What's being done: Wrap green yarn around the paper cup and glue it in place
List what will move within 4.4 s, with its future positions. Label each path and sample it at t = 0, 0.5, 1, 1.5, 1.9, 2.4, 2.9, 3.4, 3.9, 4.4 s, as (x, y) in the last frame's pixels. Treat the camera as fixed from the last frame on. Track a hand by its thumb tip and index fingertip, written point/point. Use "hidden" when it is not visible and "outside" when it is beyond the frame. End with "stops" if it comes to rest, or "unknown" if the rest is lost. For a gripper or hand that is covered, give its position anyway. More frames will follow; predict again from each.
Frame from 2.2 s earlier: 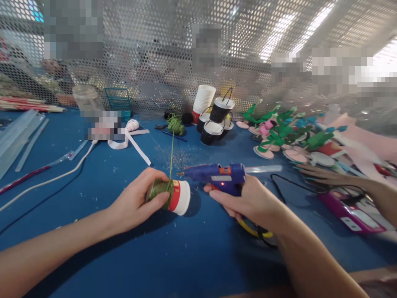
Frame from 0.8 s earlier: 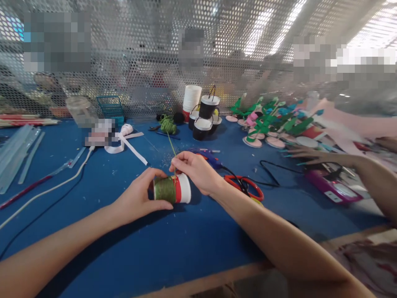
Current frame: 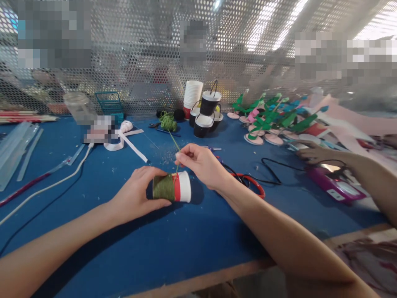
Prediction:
blue hot glue gun: (214, 156) (214, 156) (214, 156) (214, 156) (214, 156) (214, 156) (214, 156) (214, 156) (208, 154) (204, 152)
left hand: (170, 201)/(166, 179) (172, 206)/(171, 182) (167, 196)/(172, 185) (173, 196)/(166, 171) (169, 198)/(165, 175) (170, 200)/(169, 181) (163, 200)/(173, 179) (162, 202)/(173, 177) (162, 203)/(176, 182) (165, 200)/(175, 185)
right hand: (175, 155)/(179, 159) (171, 161)/(176, 167) (171, 165)/(176, 171) (170, 167)/(177, 172) (170, 165)/(175, 171) (169, 166)/(175, 173) (168, 169)/(173, 174) (165, 166)/(169, 171) (179, 153)/(180, 159) (201, 157)/(214, 161)

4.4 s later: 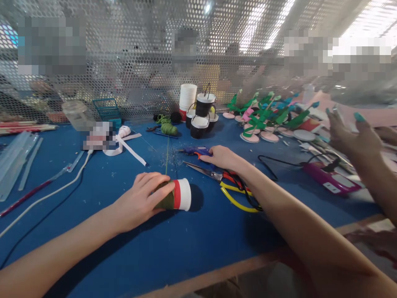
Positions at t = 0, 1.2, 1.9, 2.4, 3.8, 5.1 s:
paper cup wrapped in green yarn: (173, 195) (173, 195) (173, 194) (173, 194) (172, 190) (169, 187)
blue hot glue gun: (201, 153) (218, 177) (219, 183) (217, 182) (209, 168) (213, 184)
left hand: (165, 202)/(174, 187) (166, 197)/(171, 188) (169, 200)/(171, 185) (169, 201)/(172, 186) (159, 190)/(170, 185) (158, 189)/(168, 182)
right hand: (199, 158)/(212, 161) (212, 192)/(229, 201) (216, 192)/(211, 192) (220, 183)/(215, 197) (214, 173)/(206, 183) (215, 190)/(212, 195)

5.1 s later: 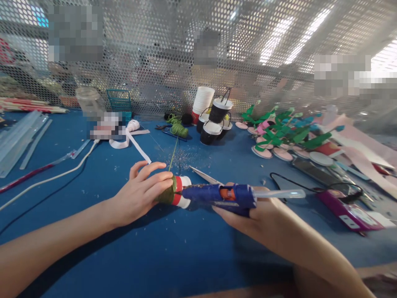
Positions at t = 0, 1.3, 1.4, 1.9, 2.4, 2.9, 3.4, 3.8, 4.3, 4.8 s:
blue hot glue gun: (225, 196) (218, 178) (221, 180) (225, 189) (224, 194) (216, 142) (198, 153) (201, 154) (206, 156) (213, 158)
left hand: (161, 191)/(173, 185) (162, 192)/(175, 188) (161, 192)/(174, 188) (162, 190)/(174, 185) (160, 191)/(171, 183) (156, 186)/(170, 183) (155, 186)/(171, 184) (160, 189)/(172, 184) (168, 198)/(173, 184) (162, 196)/(172, 190)
right hand: (224, 203)/(219, 207) (211, 189)/(222, 201) (213, 191)/(221, 199) (231, 200)/(215, 203) (224, 209)/(210, 206) (212, 149)/(218, 158) (192, 149)/(197, 162) (170, 157)/(173, 166) (179, 154)/(182, 164) (175, 159)/(178, 169)

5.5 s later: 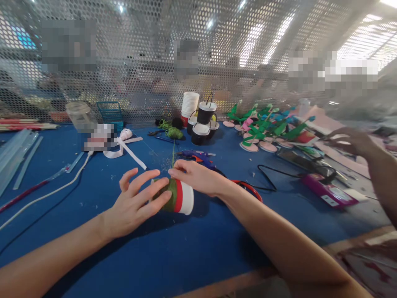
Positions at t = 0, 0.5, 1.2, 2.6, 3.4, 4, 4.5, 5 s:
blue hot glue gun: (200, 159) (200, 159) (200, 159) (200, 159) (199, 157) (202, 152) (214, 156) (215, 173)
left hand: (157, 197)/(168, 196) (171, 210)/(166, 179) (171, 210)/(168, 187) (167, 208)/(176, 195) (168, 210)/(175, 196) (167, 207)/(173, 195) (166, 206)/(171, 194) (168, 206)/(172, 190)
right hand: (168, 170)/(174, 178) (168, 171)/(176, 176) (167, 174)/(173, 179) (151, 167)/(153, 171) (200, 165)/(209, 165) (200, 171)/(200, 168) (208, 176)/(206, 180) (209, 192)/(235, 208)

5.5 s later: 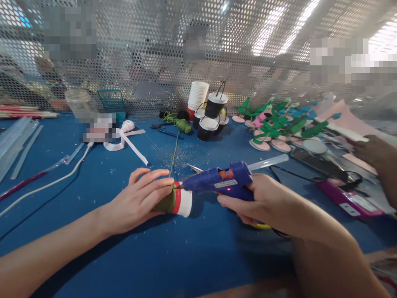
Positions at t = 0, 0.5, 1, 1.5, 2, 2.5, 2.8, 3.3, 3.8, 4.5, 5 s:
blue hot glue gun: (225, 180) (224, 181) (225, 183) (226, 188) (224, 183) (227, 184) (227, 186) (226, 194) (224, 180) (224, 180) (227, 187)
left hand: (169, 206)/(174, 191) (169, 205)/(174, 191) (168, 205)/(172, 192) (167, 205)/(171, 190) (167, 203)/(172, 192) (162, 199)/(173, 194) (161, 200)/(173, 196) (168, 203)/(171, 191) (163, 199)/(174, 195) (162, 199)/(174, 196) (166, 201)/(173, 193)
right hand: (215, 198)/(235, 211) (217, 201)/(245, 217) (221, 204)/(248, 219) (223, 206)/(248, 224) (218, 200)/(238, 213) (220, 202)/(241, 213) (219, 202)/(239, 214) (224, 211)/(248, 228) (218, 198)/(235, 206) (218, 199)/(239, 210) (221, 205)/(250, 222)

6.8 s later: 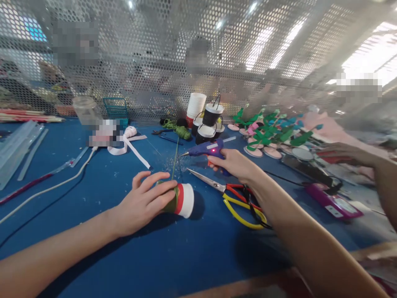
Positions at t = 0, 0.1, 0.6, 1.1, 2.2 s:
paper cup wrapped in green yarn: (176, 199) (176, 199) (176, 198) (177, 200) (184, 204)
blue hot glue gun: (208, 149) (203, 152) (205, 161) stops
left hand: (168, 200)/(175, 195) (166, 199)/(175, 195) (163, 198)/(174, 196) (171, 207)/(175, 193) (165, 206)/(178, 202)
right hand: (207, 157)/(212, 164) (204, 155)/(209, 165) (170, 161)/(169, 181) (179, 162)/(182, 169) (171, 177)/(180, 183)

